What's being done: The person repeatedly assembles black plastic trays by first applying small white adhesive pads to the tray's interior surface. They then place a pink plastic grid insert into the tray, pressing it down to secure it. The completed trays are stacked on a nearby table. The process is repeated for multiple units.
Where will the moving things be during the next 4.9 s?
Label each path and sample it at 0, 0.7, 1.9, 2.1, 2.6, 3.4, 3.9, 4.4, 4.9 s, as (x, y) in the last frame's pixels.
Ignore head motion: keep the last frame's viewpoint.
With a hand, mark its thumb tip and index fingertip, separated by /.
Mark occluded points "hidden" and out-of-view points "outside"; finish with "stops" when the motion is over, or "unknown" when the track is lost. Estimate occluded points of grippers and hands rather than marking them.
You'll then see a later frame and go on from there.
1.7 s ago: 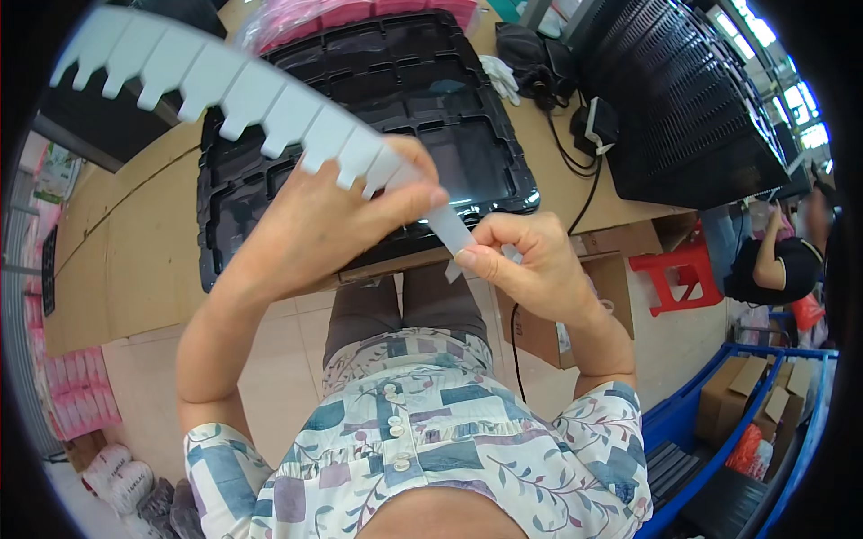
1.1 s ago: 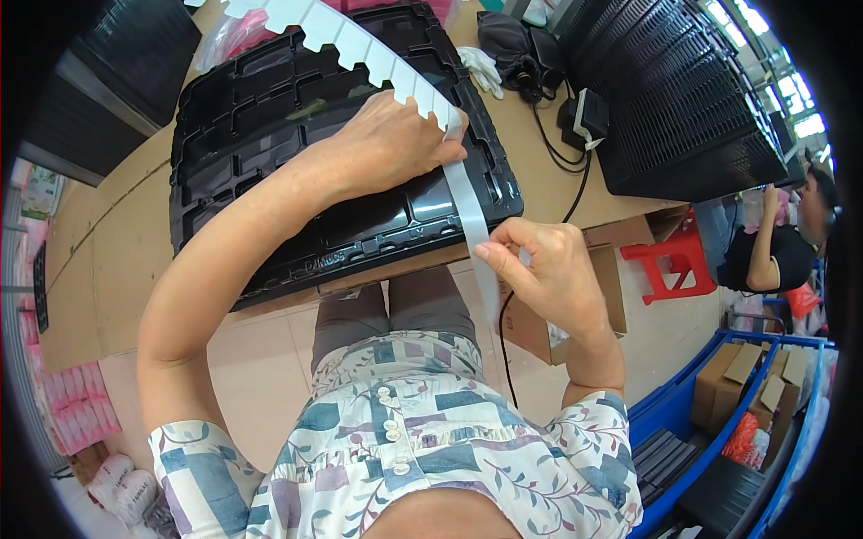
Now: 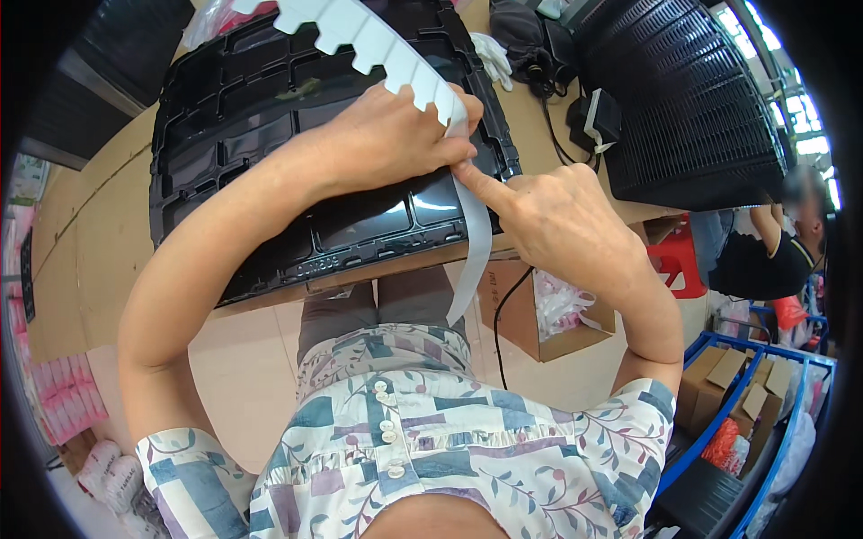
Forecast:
long white strip of adhesive pads: (367, 36) (243, 173) (361, 32) (374, 30) (361, 44) (349, 50) (333, 58) (185, 167) (108, 356)
torn length of white backing tape: hidden hidden hidden hidden hidden hidden hidden (584, 185) (581, 286)
left hand: (456, 151)/(445, 135) (427, 204)/(430, 194) (461, 122)/(440, 124) (460, 118)/(439, 120) (459, 142)/(450, 125) (451, 151)/(451, 82) (450, 155)/(458, 67) (383, 97)/(395, 100) (219, 374)/(218, 364)
right hand: (510, 212)/(474, 167) (538, 193)/(519, 178) (514, 179)/(491, 156) (522, 175)/(500, 150) (511, 195)/(477, 168) (502, 209)/(497, 192) (461, 91)/(465, 91) (536, 164)/(514, 143) (580, 260)/(580, 264)

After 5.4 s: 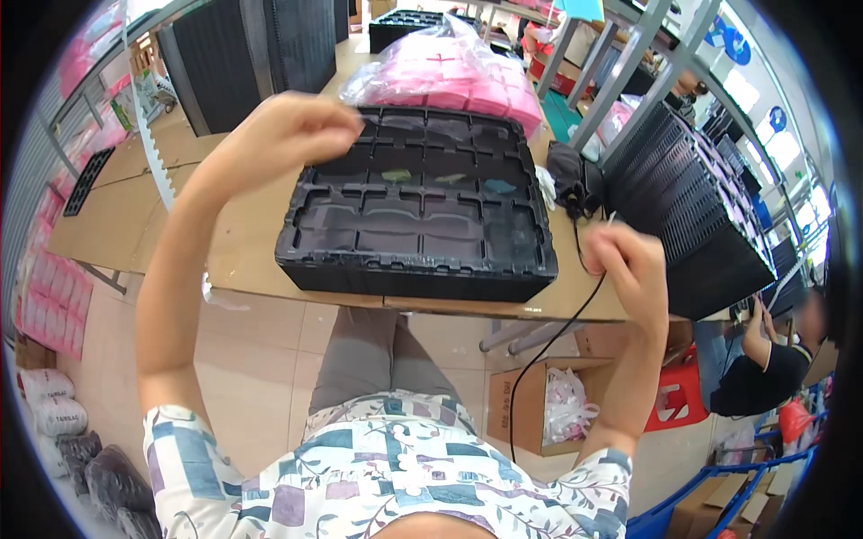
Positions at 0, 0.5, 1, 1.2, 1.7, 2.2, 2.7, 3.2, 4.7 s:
pink grid insert sheet: hidden hidden hidden hidden (472, 75) (487, 70) (485, 72) (453, 42) (429, 180)
clear plastic bag: (425, 61) (421, 56) (446, 49) (450, 39) (422, 29) (422, 29) (422, 29) (422, 29) hidden
left hand: (345, 141)/(350, 132) (337, 92)/(325, 112) (408, 63)/(383, 54) (415, 56)/(400, 26) (443, 109)/(445, 88) (457, 60)/(447, 90) (477, 53)/(481, 66) (418, 6)/(425, 3) (312, 218)/(316, 210)
right hand: (596, 239)/(587, 238) (487, 85)/(481, 83) (509, 89)/(506, 88) (497, 89)/(503, 87) (500, 33)/(505, 39) (536, 16)/(533, 30) (538, 40)/(532, 50) (534, 84)/(505, 105) (539, 237)/(547, 207)

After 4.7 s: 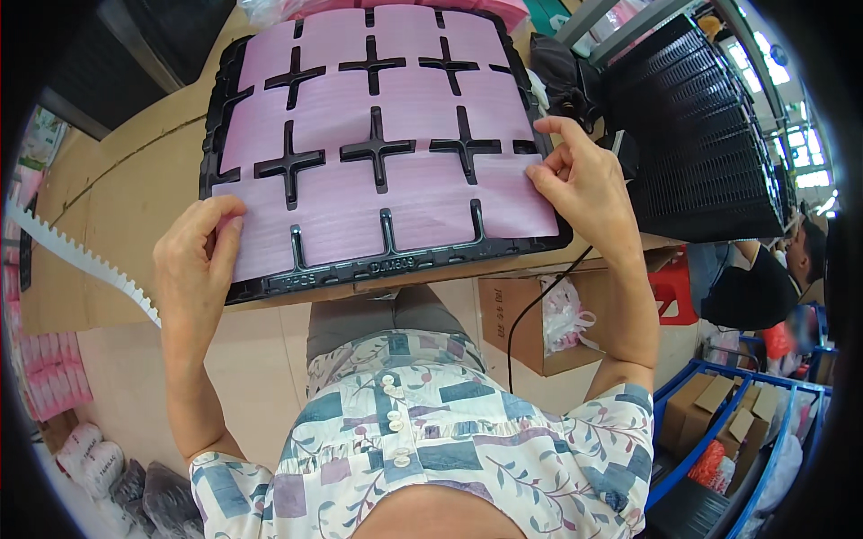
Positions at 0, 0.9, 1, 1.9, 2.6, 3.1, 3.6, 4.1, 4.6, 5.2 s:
left hand: (232, 221)/(233, 209) (235, 225)/(236, 213) (235, 227)/(237, 212) (226, 232)/(227, 213) (251, 267)/(239, 240) (293, 330)/(251, 238) (292, 317)/(250, 239) (319, 318)/(266, 239) (324, 324)/(270, 233) (300, 128)/(295, 88)
right hand: (537, 173)/(543, 131) (540, 173)/(542, 132) (542, 176)/(545, 136) (530, 174)/(538, 134) (545, 219)/(547, 202) (513, 289)/(532, 236) (507, 285)/(532, 233) (498, 282)/(531, 211) (503, 280)/(523, 205) (509, 185)/(519, 137)

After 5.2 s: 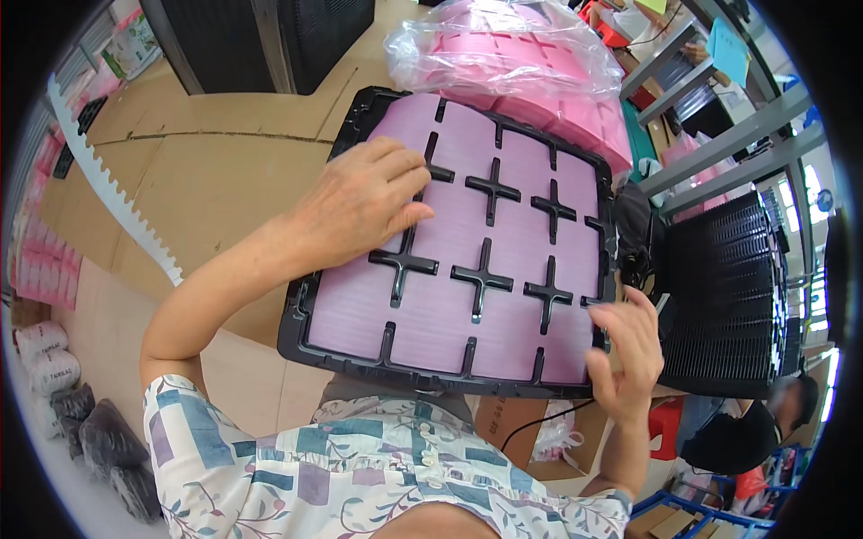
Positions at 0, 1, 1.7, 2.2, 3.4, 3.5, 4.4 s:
black plastic tray: (479, 234) (479, 234) (479, 234) (479, 234) (479, 234) (479, 234) (492, 250)
pink grid insert sheet: (483, 232) (485, 234) (482, 231) (482, 231) (482, 231) (482, 231) (501, 245)
left hand: (416, 220)/(425, 177) (443, 229)/(448, 171) (424, 206)/(417, 130) (405, 190)/(400, 126) (363, 267)/(352, 237) (353, 328)/(344, 281) (272, 298)/(274, 223)
right hand: (576, 348)/(598, 308) (430, 102)/(432, 89) (601, 114)/(597, 105) (577, 214)/(586, 184) (629, 293)/(619, 253) (615, 347)/(609, 293) (575, 413)/(615, 358)

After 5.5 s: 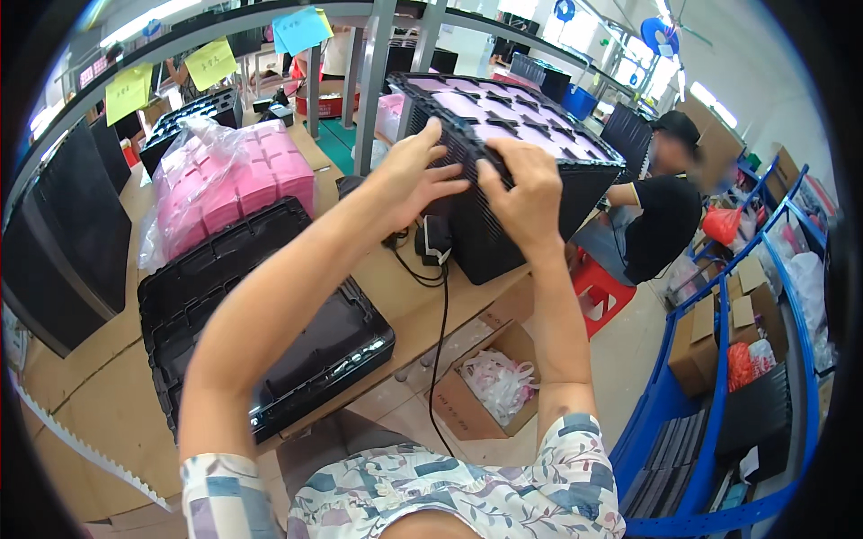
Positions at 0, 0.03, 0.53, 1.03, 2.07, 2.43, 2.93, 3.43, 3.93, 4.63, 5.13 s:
long white strip of adhesive pads: (84, 449) (84, 449) (84, 449) (84, 449) (89, 440) (93, 445) (104, 427) (107, 413) (110, 441) (121, 439) (124, 438)
black plastic tray: (510, 119) (513, 122) (519, 110) (439, 123) hidden hidden hidden hidden hidden hidden hidden
pink grid insert sheet: (512, 113) (516, 117) (524, 106) (445, 116) hidden hidden hidden hidden hidden hidden hidden
small white adhesive pad: hidden hidden hidden hidden hidden hidden (185, 432) (187, 413) (199, 403) (210, 417) (210, 426)
left hand: (443, 128)/(443, 139) (437, 136)/(436, 148) (187, 367)/(189, 345) (135, 333)/(136, 321) (116, 458)/(112, 454) (126, 432)/(122, 420) (170, 429)/(169, 420) (179, 409)/(178, 404) (197, 486)/(188, 466) (205, 463)/(199, 447) (208, 466)/(203, 450)
right hand: (487, 167)/(499, 146) (497, 163)/(506, 145) (541, 147)/(542, 139) (313, 248)/(303, 235) (245, 412)/(225, 410) (208, 486)/(179, 438) (215, 452)/(208, 441) (195, 409)/(201, 401) (193, 392)/(205, 385) (205, 407)/(211, 397) (212, 416)/(208, 411)

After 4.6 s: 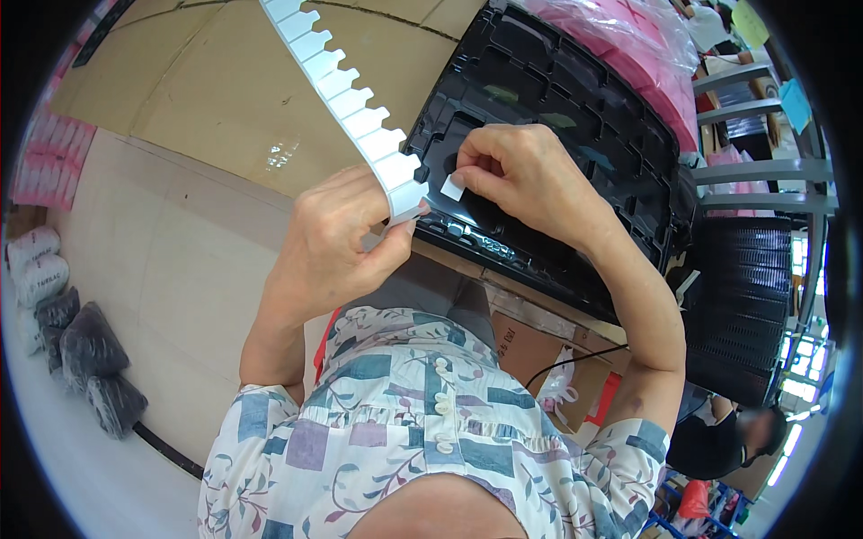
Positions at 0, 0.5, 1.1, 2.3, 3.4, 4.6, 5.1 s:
long white strip of adhesive pads: (334, 92) (330, 91) (358, 83) (352, 18) (348, 6) (353, 6) (369, 1)
small white adhesive pad: hidden hidden (432, 204) (529, 38) (514, 30) stops
left hand: (394, 224)/(414, 204) (387, 228)/(408, 209) (433, 210)/(429, 171) (450, 210)/(450, 196) (456, 216)/(458, 203) (453, 213)/(454, 198) (448, 212)/(447, 196)
right hand: (466, 175)/(480, 173) (461, 190)/(467, 184) (494, 181)/(484, 160) (536, 34)/(542, 41) (517, 29)/(522, 24) (514, 25)/(524, 25) (559, 13)/(554, 23)

